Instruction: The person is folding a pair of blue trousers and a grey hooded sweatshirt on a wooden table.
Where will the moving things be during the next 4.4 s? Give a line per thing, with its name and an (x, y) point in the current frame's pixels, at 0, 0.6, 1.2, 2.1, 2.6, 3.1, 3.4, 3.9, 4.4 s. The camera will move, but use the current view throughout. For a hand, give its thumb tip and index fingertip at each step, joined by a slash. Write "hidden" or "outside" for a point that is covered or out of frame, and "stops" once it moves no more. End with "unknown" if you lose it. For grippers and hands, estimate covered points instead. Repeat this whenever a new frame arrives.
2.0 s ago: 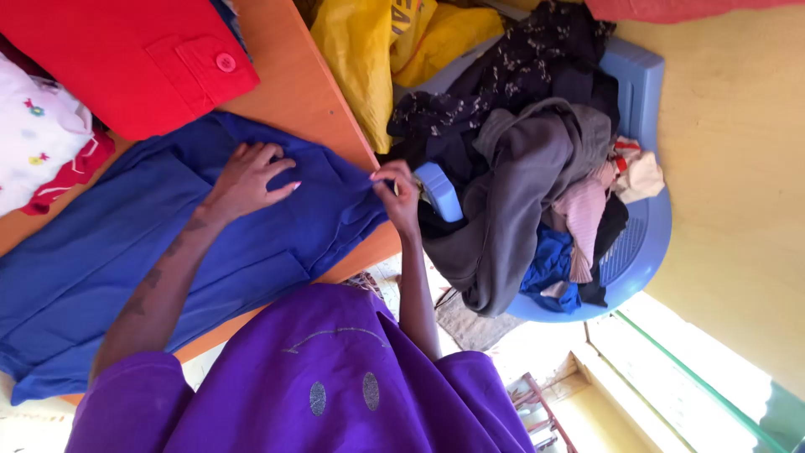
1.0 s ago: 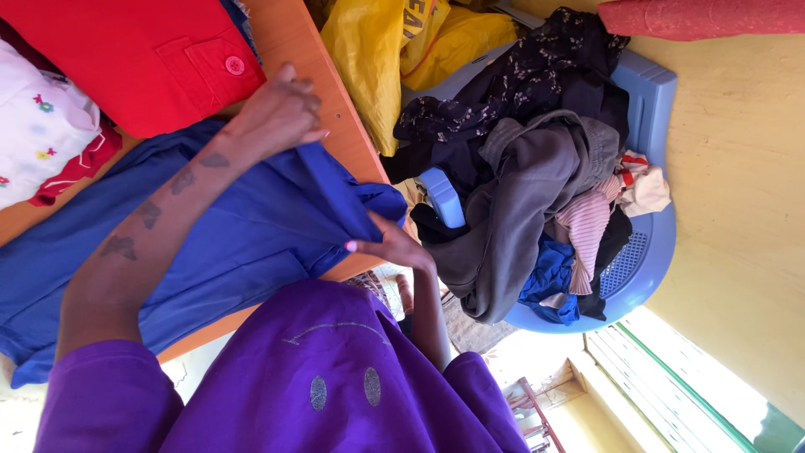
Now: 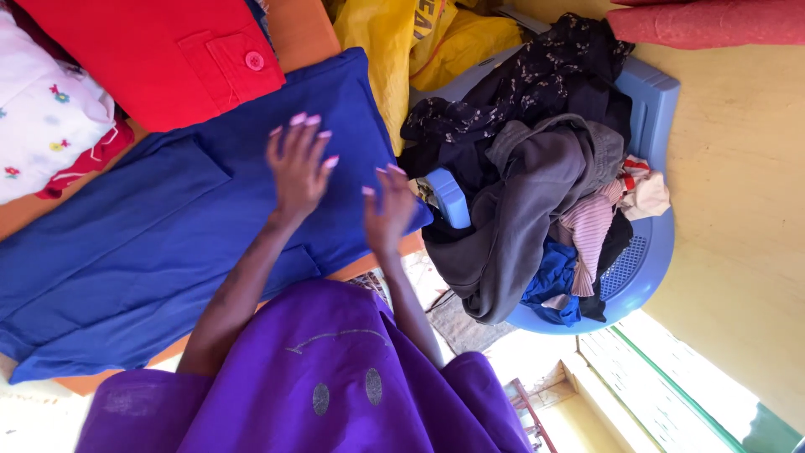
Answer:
blue trousers: (201, 226) (163, 242) (143, 260) (137, 271) (139, 270) (103, 279) (108, 263) (114, 253) (114, 254)
left hand: (335, 160)/(325, 131) (306, 169)/(263, 130) (109, 257)/(54, 260) (154, 369)/(137, 358) (126, 378)/(119, 374) (53, 355)/(50, 351) (37, 317)/(22, 307) (118, 311)/(101, 300) (100, 308)/(48, 303)
right hand: (367, 188)/(381, 168) (328, 167)/(354, 143) (203, 233)/(216, 203) (230, 320)/(215, 310) (281, 275)/(264, 271) (272, 262)/(261, 258) (253, 219)/(244, 210) (145, 280)/(139, 264) (217, 229)/(226, 209)

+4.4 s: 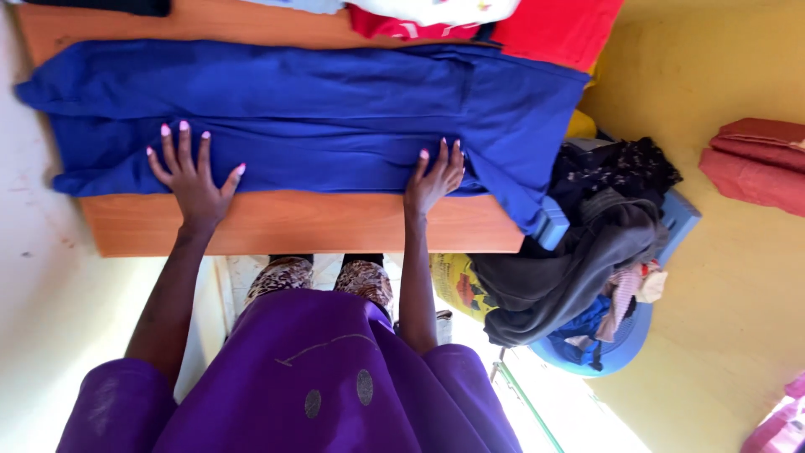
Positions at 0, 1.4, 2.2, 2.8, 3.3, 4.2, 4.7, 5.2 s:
blue trousers: (314, 122) (418, 123) (425, 130) (394, 120) (339, 141) (335, 139) (330, 170) (321, 169)
left hand: (244, 166)/(205, 132) (514, 135)/(509, 129) (571, 148)/(569, 136) (362, 144)/(328, 125) (331, 175)/(294, 148) (203, 111)/(196, 79) (194, 189)/(195, 181) (185, 186)/(181, 178)
right hand: (422, 151)/(443, 138) (552, 193)/(548, 196) (563, 191)/(562, 195) (425, 170)/(442, 147) (413, 182)/(435, 164) (460, 96)/(452, 67) (460, 189)/(461, 178) (393, 171)/(411, 170)

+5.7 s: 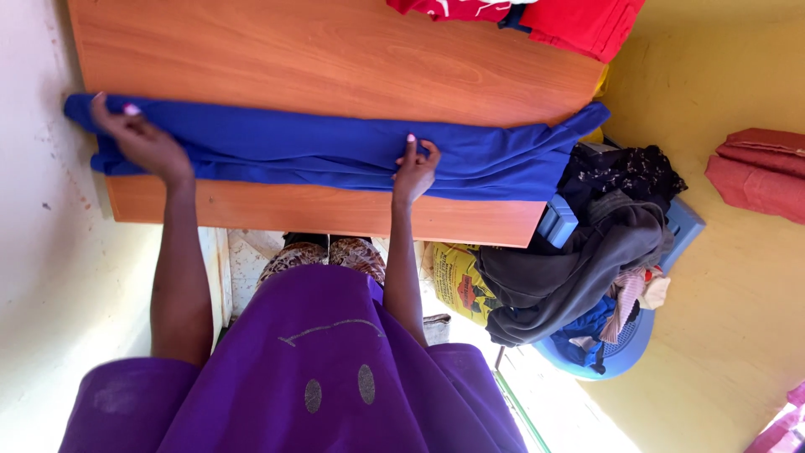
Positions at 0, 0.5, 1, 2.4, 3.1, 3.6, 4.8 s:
blue trousers: (340, 152) (348, 151) (371, 151) (432, 139) (430, 145) (439, 150) (439, 156)
left hand: (141, 112)/(100, 91) (326, 137)/(312, 107) (436, 169)/(429, 128) (502, 181)/(512, 178) (501, 185)/(513, 181) (578, 151)/(562, 141) (452, 162)/(442, 141)
right hand: (409, 135)/(419, 139) (473, 138)/(466, 151) (524, 140)/(552, 153) (578, 165)/(578, 164) (584, 168)/(588, 167) (570, 136)/(566, 143) (615, 136)/(607, 150)

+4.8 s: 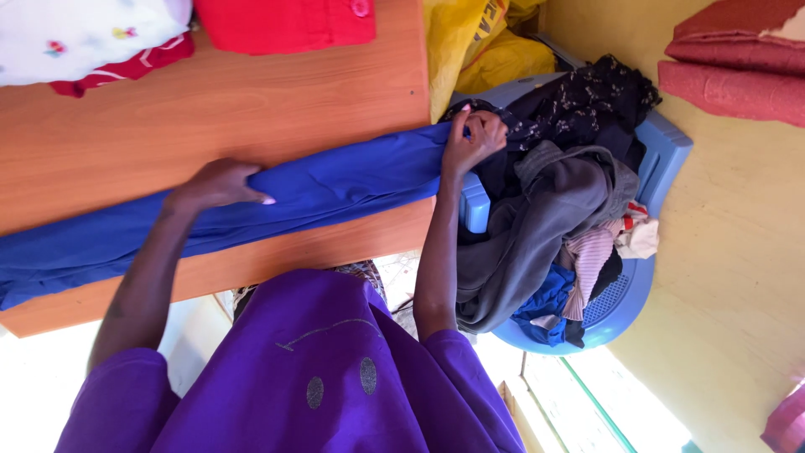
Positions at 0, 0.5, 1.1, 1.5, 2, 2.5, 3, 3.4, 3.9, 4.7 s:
blue trousers: (233, 214) (199, 219) (176, 229) (153, 236) (180, 228) (196, 223) (191, 218) (189, 218) (146, 229) (196, 211)
left hand: (271, 204)/(267, 177) (132, 245)/(121, 215) (15, 276)/outside outside (130, 258)/(71, 240) (92, 245)/(57, 226) (11, 256)/(4, 251) (59, 260)/(42, 244) (62, 266)/outside (63, 224)/(63, 215)
right hand: (465, 106)/(461, 126) (278, 183)/(283, 173) (72, 269)/(62, 241) (47, 276)/(32, 247) (112, 265)/(114, 234) (128, 239)/(148, 212) (83, 283)/(83, 250) (74, 263)/(83, 224) (102, 266)/(92, 235) (134, 222)/(160, 210)

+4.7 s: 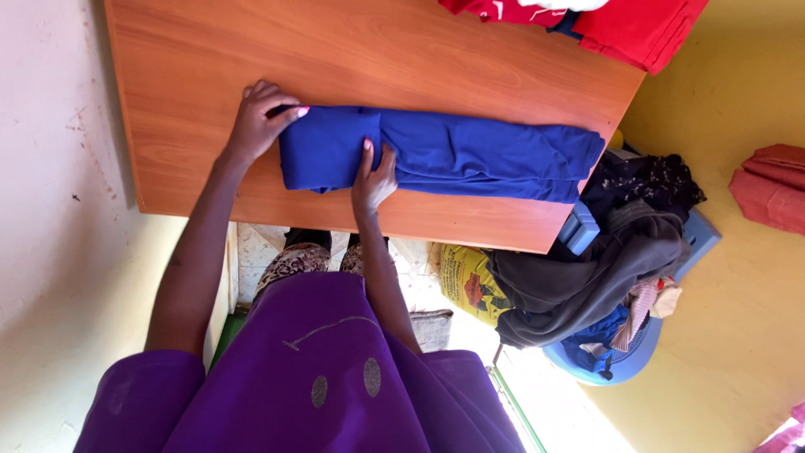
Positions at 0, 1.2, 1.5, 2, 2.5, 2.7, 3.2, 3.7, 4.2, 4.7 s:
blue trousers: (428, 152) (431, 153) (429, 148) (475, 154) (496, 153) (478, 146) (492, 145) (490, 150) (475, 151) (479, 155)
left hand: (305, 117)/(300, 109) (309, 189)/(285, 162) (297, 141)/(271, 120) (403, 185)/(372, 137) (412, 143)/(406, 128) (367, 157)/(364, 157) (433, 143)/(427, 133) (416, 156)/(406, 142) (362, 155)/(362, 151) (443, 146)/(438, 130)
right hand: (368, 141)/(382, 141) (326, 164)/(349, 142) (292, 194)/(332, 165) (367, 183)/(392, 172) (448, 180)/(441, 167) (443, 176)/(439, 166) (441, 186)/(436, 195) (408, 212)/(413, 221) (405, 226)/(405, 227) (451, 181)/(446, 186)

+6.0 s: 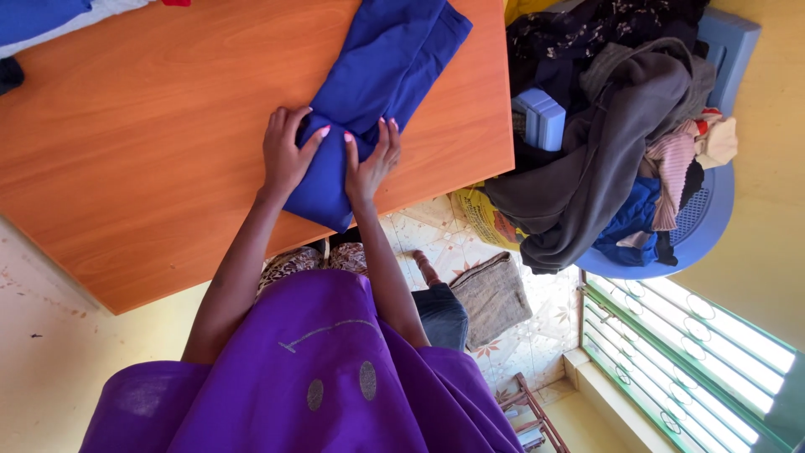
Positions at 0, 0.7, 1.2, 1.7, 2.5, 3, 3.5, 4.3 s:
blue trousers: (367, 107) (359, 116) (359, 110) (359, 113) (346, 131) (342, 136) (338, 153) (340, 155)
left hand: (324, 130)/(308, 108) (296, 170)/(329, 142) (307, 170)/(308, 140) (329, 133)/(307, 119) (323, 102)/(303, 106) (290, 102)/(286, 112) (286, 163)/(291, 177) (363, 105)/(357, 89)
right hand: (348, 135)/(383, 119) (350, 196)/(354, 155) (385, 175)/(384, 165) (384, 147)/(406, 134) (389, 118)/(393, 118) (389, 112)/(404, 108) (357, 183)/(379, 161) (351, 190)/(362, 163)

